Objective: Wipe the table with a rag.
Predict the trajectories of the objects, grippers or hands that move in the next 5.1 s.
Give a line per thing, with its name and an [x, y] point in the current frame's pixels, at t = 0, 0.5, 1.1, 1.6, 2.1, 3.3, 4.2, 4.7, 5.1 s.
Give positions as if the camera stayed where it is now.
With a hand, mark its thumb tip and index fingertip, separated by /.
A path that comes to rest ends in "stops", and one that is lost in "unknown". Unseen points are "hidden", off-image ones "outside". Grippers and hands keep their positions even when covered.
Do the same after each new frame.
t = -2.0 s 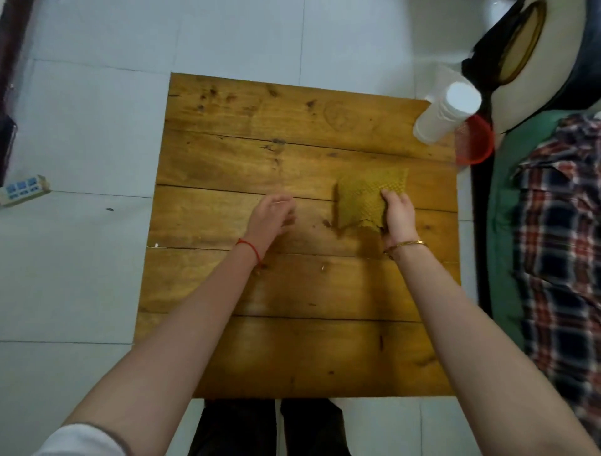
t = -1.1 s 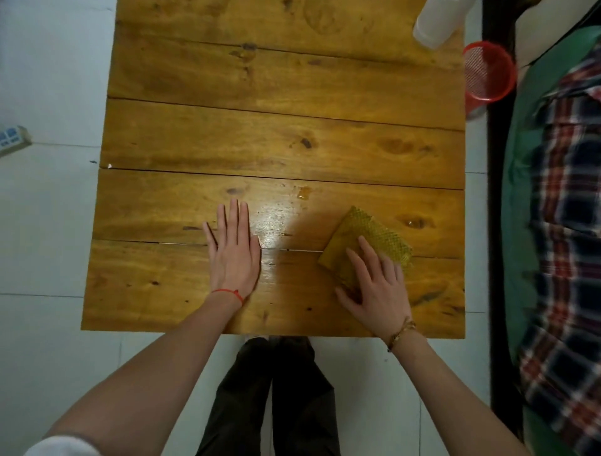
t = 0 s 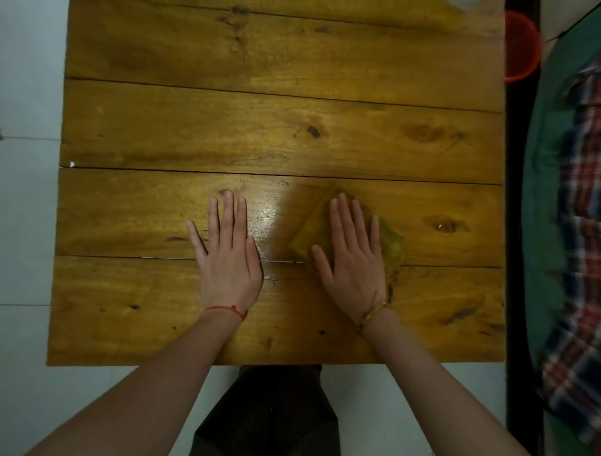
yellow-green folded rag: [347, 241] [325, 233] [290, 186] [244, 145] [343, 148] [296, 264] [331, 141] [380, 114] [238, 99]
left hand: [247, 237]/[235, 199] [246, 236]/[234, 199] [210, 204]/[194, 165] [209, 201]/[195, 164] [210, 202]/[194, 162] [196, 258]/[181, 223] [207, 182]/[192, 143] stops
right hand: [318, 243]/[340, 203] [297, 236]/[316, 194] [265, 192]/[284, 152] [216, 145]/[236, 107] [317, 136]/[350, 109] [271, 269]/[292, 233] [312, 120]/[346, 98] [365, 94]/[400, 77] [210, 103]/[217, 65]

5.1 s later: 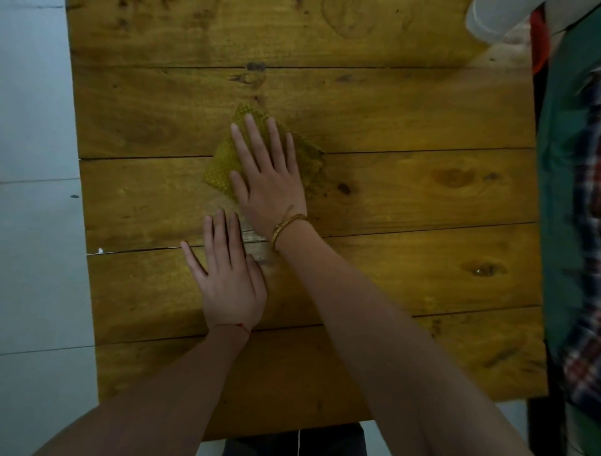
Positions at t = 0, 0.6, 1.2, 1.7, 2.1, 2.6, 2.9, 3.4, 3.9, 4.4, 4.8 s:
yellow-green folded rag: [264, 164] [324, 195] [393, 261] [322, 321] [385, 361] [319, 256] [265, 233] [368, 305] [364, 318] [369, 319] [355, 332]
left hand: [243, 253]/[225, 216] [243, 255]/[224, 217] [241, 262]/[225, 225] [233, 348]/[213, 313] [242, 360]/[222, 324] [220, 340]/[200, 305] [214, 320]/[194, 284] [283, 329]/[267, 294] [338, 333]/[319, 331] [343, 337]/[338, 342] [325, 326]/[325, 330]
right hand: [237, 172]/[240, 130] [298, 199]/[317, 162] [371, 264]/[397, 232] [303, 331]/[319, 293] [360, 362]/[385, 329] [296, 265]/[312, 226] [241, 250]/[246, 206] [340, 311]/[371, 276] [404, 323]/[421, 311] [398, 327]/[414, 339] [387, 333]/[389, 336]

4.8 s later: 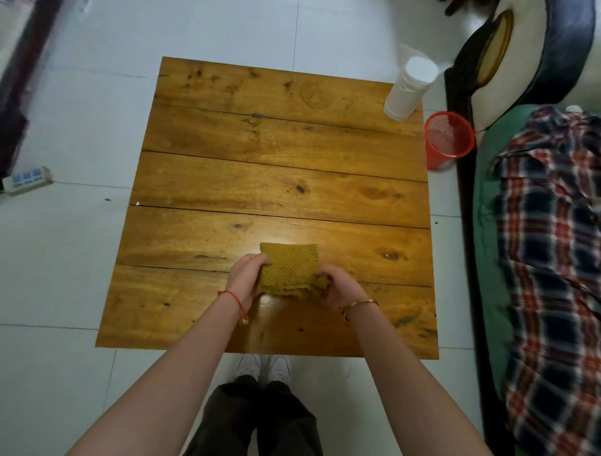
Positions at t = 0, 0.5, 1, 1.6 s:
yellow-green folded rag: [290, 269] [248, 215] [185, 106] [179, 80]
left hand: [271, 261]/[270, 263] [220, 215]/[213, 203] [165, 112]/[154, 86] [160, 91]/[155, 59]
right hand: [313, 276]/[312, 275] [274, 202]/[263, 204] [209, 108]/[197, 95] [196, 85]/[203, 75]

